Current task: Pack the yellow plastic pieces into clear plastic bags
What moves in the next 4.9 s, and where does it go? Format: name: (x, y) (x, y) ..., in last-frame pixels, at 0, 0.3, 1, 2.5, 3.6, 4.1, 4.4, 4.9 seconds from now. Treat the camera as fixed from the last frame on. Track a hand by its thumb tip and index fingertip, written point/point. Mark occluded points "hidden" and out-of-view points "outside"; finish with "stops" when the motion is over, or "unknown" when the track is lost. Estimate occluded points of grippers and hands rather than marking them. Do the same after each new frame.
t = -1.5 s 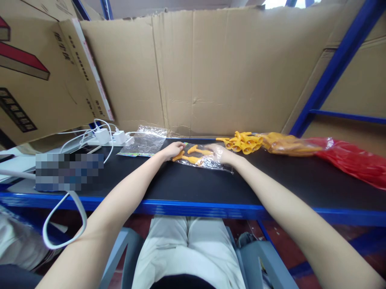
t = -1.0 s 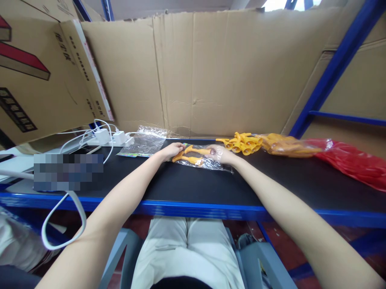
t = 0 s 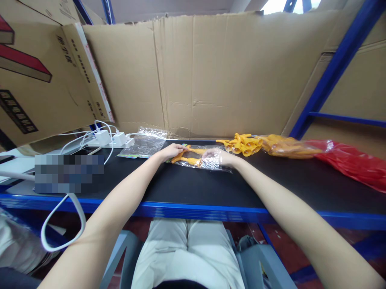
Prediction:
clear plastic bag with colorful header: (198, 157) (198, 158) (197, 158) (191, 151) (192, 152) (192, 152) (193, 153) (194, 156)
yellow balloon-shaped piece: (196, 151) (195, 151) (194, 152) (186, 146) (186, 146) (186, 146) (188, 147) (191, 149)
yellow balloon-shaped piece: (192, 161) (192, 162) (190, 162) (180, 157) (180, 157) (183, 156) (185, 158) (188, 160)
yellow balloon-shaped piece: (224, 142) (224, 142) (224, 142) (219, 149) (206, 153) stops
left hand: (183, 151)/(189, 150) (182, 151)/(188, 151) (182, 155)/(188, 154) (175, 155)/(180, 150) (173, 155)/(180, 150) (177, 149)/(180, 147) (185, 150)/(187, 148) (188, 153)/(190, 147)
right hand: (204, 162)/(204, 161) (204, 162)/(199, 160) (206, 163)/(198, 162) (225, 149)/(218, 147) (214, 152)/(212, 150) (215, 157)/(215, 157) stops

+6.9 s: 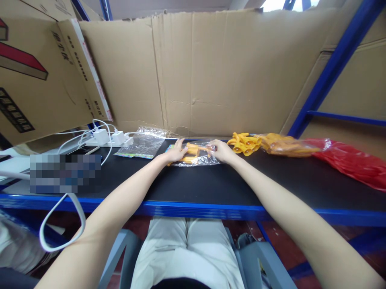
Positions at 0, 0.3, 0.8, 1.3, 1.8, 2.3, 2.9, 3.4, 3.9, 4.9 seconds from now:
yellow balloon-shaped piece: (203, 149) (204, 148) (203, 149) (203, 149) (200, 148) (194, 147) (194, 146) (197, 147) (197, 148) hidden
yellow balloon-shaped piece: hidden hidden hidden hidden hidden (226, 146) (222, 141) (215, 147) (212, 149) (205, 153)
left hand: (188, 148)/(187, 139) (190, 152)/(188, 139) (193, 154)/(189, 141) (191, 154)/(189, 154) (188, 152)/(187, 153) (182, 150)/(182, 150) (182, 150)/(182, 151) (185, 151)/(184, 152) (185, 151)/(185, 151) (187, 150)/(187, 150)
right hand: (209, 152)/(207, 148) (207, 152)/(208, 148) (208, 150)/(210, 148) (203, 156)/(199, 155) (218, 143)/(215, 142) (226, 144)/(222, 144) (225, 145)/(219, 141) (219, 149)/(212, 142) (222, 149)/(212, 143) (209, 154)/(211, 157)

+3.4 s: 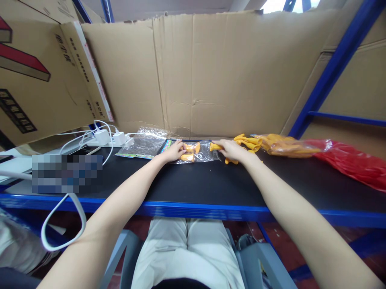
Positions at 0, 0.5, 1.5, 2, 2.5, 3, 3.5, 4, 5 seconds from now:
yellow balloon-shaped piece: (215, 147) (212, 149) (206, 153) (204, 149) (209, 156) (207, 155) (206, 154) (196, 156) hidden
left hand: (185, 151)/(185, 152) (185, 151)/(185, 151) (188, 150)/(188, 151) (189, 146)/(190, 149) (193, 150)/(190, 148) (191, 149)/(189, 145) (188, 145)/(188, 145) (183, 142)/(186, 142) (182, 148)/(185, 144)
right hand: (220, 149)/(212, 142) (222, 149)/(213, 143) (210, 155)/(212, 158) (208, 152)/(206, 150) (211, 150)/(210, 148) (210, 148)/(207, 152) (208, 149)/(213, 156) (207, 155)/(200, 156) (210, 154)/(206, 153)

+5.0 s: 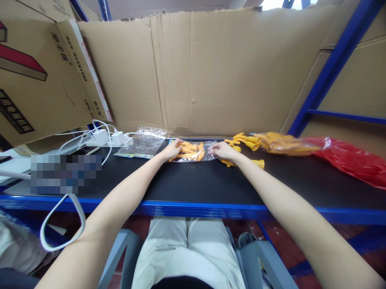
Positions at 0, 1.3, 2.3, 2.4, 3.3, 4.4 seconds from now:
bunch of yellow balloon-shaped pieces: hidden (239, 142) (230, 145) (229, 145) (207, 150) (202, 156)
right hand: (210, 154)/(206, 152) (219, 141)/(215, 139) unknown

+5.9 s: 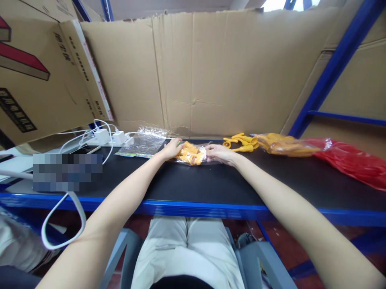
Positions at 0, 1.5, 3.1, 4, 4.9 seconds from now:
clear plastic bag with colorful header: (194, 153) (194, 153) (189, 156) (202, 165) (201, 167)
left hand: (184, 144)/(184, 141) (179, 146)/(184, 140) (184, 149)/(181, 150) (184, 149)/(181, 150) (187, 152)/(184, 146)
right hand: (204, 154)/(203, 152) (206, 150)/(204, 150) (225, 150)/(227, 151) (214, 150)/(215, 152) (214, 150)/(215, 151)

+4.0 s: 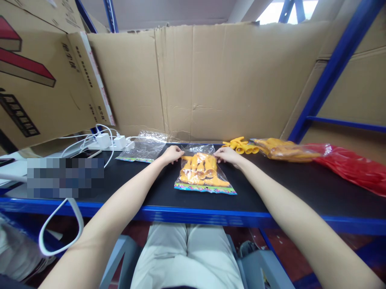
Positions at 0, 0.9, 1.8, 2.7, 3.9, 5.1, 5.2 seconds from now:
left hand: (185, 153)/(182, 154) (187, 156)/(184, 150) (183, 157)/(182, 159) (182, 152)/(183, 152) (183, 155)/(183, 153) (176, 154)/(181, 158) (177, 153)/(181, 158)

